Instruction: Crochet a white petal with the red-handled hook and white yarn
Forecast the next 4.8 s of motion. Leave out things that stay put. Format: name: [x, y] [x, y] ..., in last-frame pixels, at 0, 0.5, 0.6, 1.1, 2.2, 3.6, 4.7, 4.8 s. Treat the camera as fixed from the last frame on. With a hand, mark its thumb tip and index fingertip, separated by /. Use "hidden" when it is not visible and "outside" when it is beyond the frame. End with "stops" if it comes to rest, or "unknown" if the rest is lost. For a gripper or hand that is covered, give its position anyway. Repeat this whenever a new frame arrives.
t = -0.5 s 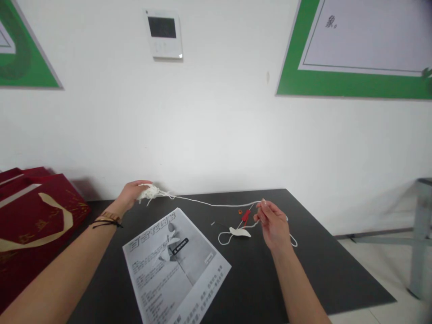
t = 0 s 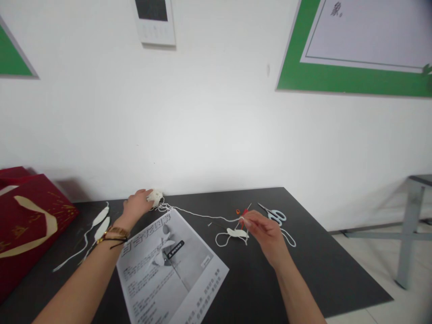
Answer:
red-handled crochet hook: [244, 212] [244, 212] [244, 212] [244, 217] [236, 222] [222, 214] [225, 216] [224, 218]
white crocheted petal: [238, 233] [238, 233] [238, 233] [240, 232] [216, 216] [213, 224] [215, 238] [215, 241]
right hand: [244, 221]/[240, 224] [245, 221]/[237, 220] [255, 218]/[245, 212] [246, 219]/[242, 216] [228, 222]/[227, 223] [218, 219]/[220, 214] [221, 224]/[222, 221] [220, 226]/[221, 223]

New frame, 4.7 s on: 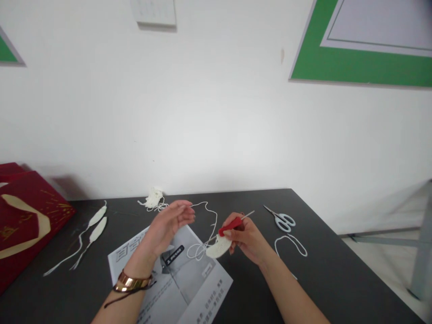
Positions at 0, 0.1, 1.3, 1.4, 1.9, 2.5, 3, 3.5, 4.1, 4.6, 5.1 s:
red-handled crochet hook: [232, 225] [231, 227] [240, 223] [237, 224] [238, 222] [234, 221] [235, 221] [235, 225] [235, 226] [238, 223] [245, 218]
white crocheted petal: [219, 248] [219, 251] [223, 240] [222, 243] [221, 234] [217, 231] [222, 237] [223, 246] [223, 248] [223, 242] [226, 221]
left hand: [186, 209]/[191, 207] [199, 220]/[205, 218] [194, 212]/[186, 240] [190, 211]/[193, 225] [218, 235]/[203, 199] [212, 229]/[204, 203] [190, 216]/[185, 231] [178, 212]/[182, 210] [195, 208]/[203, 205] [201, 236]/[202, 241] [224, 229]/[220, 195]
right hand: [226, 232]/[226, 227] [225, 234]/[225, 229] [233, 228]/[236, 224] [233, 229]/[234, 225] [230, 224]/[232, 223] [227, 225]/[230, 222] [231, 224]/[232, 221] [231, 230]/[232, 226] [231, 232]/[232, 228] [235, 228]/[237, 223] [237, 219]/[240, 217]

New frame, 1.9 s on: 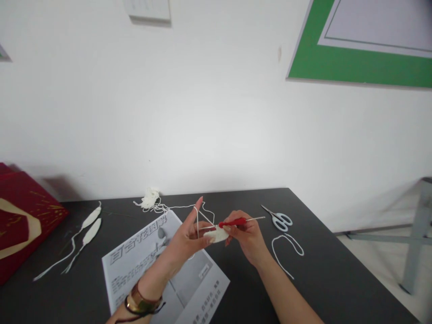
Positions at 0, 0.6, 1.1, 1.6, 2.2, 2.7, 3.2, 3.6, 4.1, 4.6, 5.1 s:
white crocheted petal: [217, 235] [213, 232] [217, 238] [218, 247] [218, 250] [219, 243] [222, 222] [215, 223] [211, 228] stops
left hand: [214, 236]/[199, 199] [208, 230]/[200, 204] [185, 216]/[180, 232] [174, 213]/[177, 210] [190, 209]/[198, 205] [197, 237]/[197, 242] [219, 230]/[216, 196] [218, 219]/[202, 197] [215, 225]/[199, 203] [212, 227]/[197, 208] [212, 227]/[196, 207]
right hand: [225, 225]/[228, 224] [222, 225]/[226, 223] [227, 224]/[228, 222] [227, 231]/[228, 226] [227, 233]/[228, 229] [231, 228]/[233, 224] [233, 219]/[236, 217] [230, 219]/[229, 217] [228, 221]/[226, 218] [219, 229]/[220, 224] [222, 227]/[222, 224]

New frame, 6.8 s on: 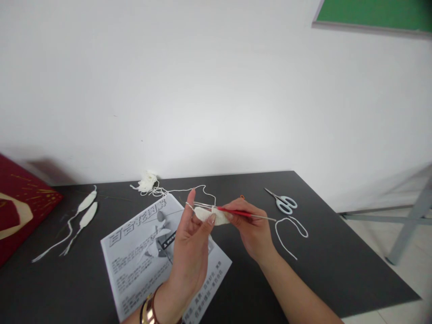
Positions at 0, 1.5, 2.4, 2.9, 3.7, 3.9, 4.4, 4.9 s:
red-handled crochet hook: [234, 212] [234, 206] [240, 209] [241, 202] [228, 215] [235, 204] [244, 203] [252, 205]
left hand: [212, 214]/[193, 191] [215, 215]/[193, 191] [214, 209]/[194, 186] [214, 211]/[196, 184] [211, 207]/[200, 185] [210, 207]/[200, 183] [219, 217]/[207, 188] [219, 218]/[204, 189]
right hand: [226, 214]/[227, 209] [233, 204]/[232, 201] [240, 205]/[237, 204] [244, 198]/[241, 198] [230, 221]/[224, 216] [235, 204]/[232, 201] [249, 196]/[243, 201] [257, 200]/[250, 207]

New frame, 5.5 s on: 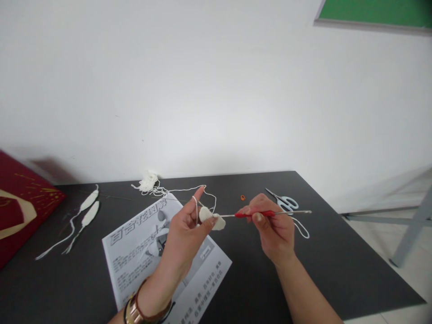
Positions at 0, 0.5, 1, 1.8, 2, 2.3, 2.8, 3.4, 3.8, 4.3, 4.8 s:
red-handled crochet hook: [255, 214] [226, 240] [222, 233] [233, 224] [227, 227] [226, 230] [249, 235] [263, 215] [248, 202] [240, 205] [237, 205]
white crocheted petal: [212, 219] [209, 211] [205, 205] [212, 208] [214, 207] [212, 206] [213, 209] [220, 231] [218, 217] [211, 212] [211, 211]
left hand: [218, 215]/[201, 187] [211, 208]/[187, 185] [206, 206]/[203, 190] [205, 207]/[195, 177] [205, 206]/[197, 178] [205, 207]/[189, 175] [208, 209]/[197, 176] [214, 225]/[214, 189] [213, 216]/[207, 183] [214, 212]/[203, 182] [214, 211]/[206, 192]
right hand: [255, 213]/[248, 215] [224, 247]/[213, 239] [220, 241]/[212, 234] [235, 230]/[227, 224] [230, 240]/[220, 232] [225, 240]/[218, 233] [245, 235]/[238, 231] [267, 211]/[257, 215] [251, 195]/[245, 200] [240, 200]/[236, 204] [240, 200]/[234, 201]

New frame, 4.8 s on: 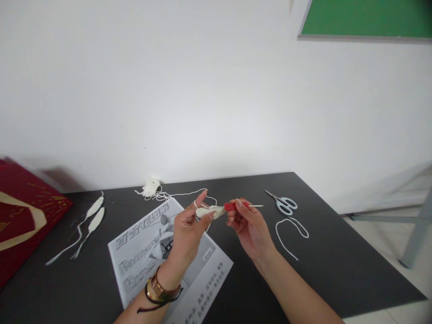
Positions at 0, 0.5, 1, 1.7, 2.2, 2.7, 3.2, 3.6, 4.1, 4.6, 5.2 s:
red-handled crochet hook: [236, 206] [236, 206] [228, 222] [245, 217] [241, 207] [235, 207] [235, 213] [234, 218] [246, 213] [249, 216] [250, 218]
white crocheted petal: [211, 212] [209, 212] [207, 211] [204, 224] [207, 225] [208, 212] [208, 211] [208, 213] [203, 218] [201, 227] [202, 227]
left hand: [214, 213]/[206, 195] [213, 214]/[208, 194] [210, 212]/[208, 191] [204, 225]/[208, 200] [210, 227]/[213, 211] [214, 214]/[214, 203] [213, 211]/[209, 199] [210, 210]/[207, 191] [206, 216]/[205, 194] [206, 229]/[211, 204] [207, 230]/[209, 203]
right hand: [238, 201]/[233, 202] [236, 201]/[231, 203] [229, 228]/[222, 222] [246, 217]/[241, 215] [244, 202]/[240, 206] [239, 201]/[233, 203] [233, 213]/[228, 208] [232, 219]/[228, 214] [248, 213]/[243, 211] [251, 218]/[245, 217] [253, 221]/[246, 219]

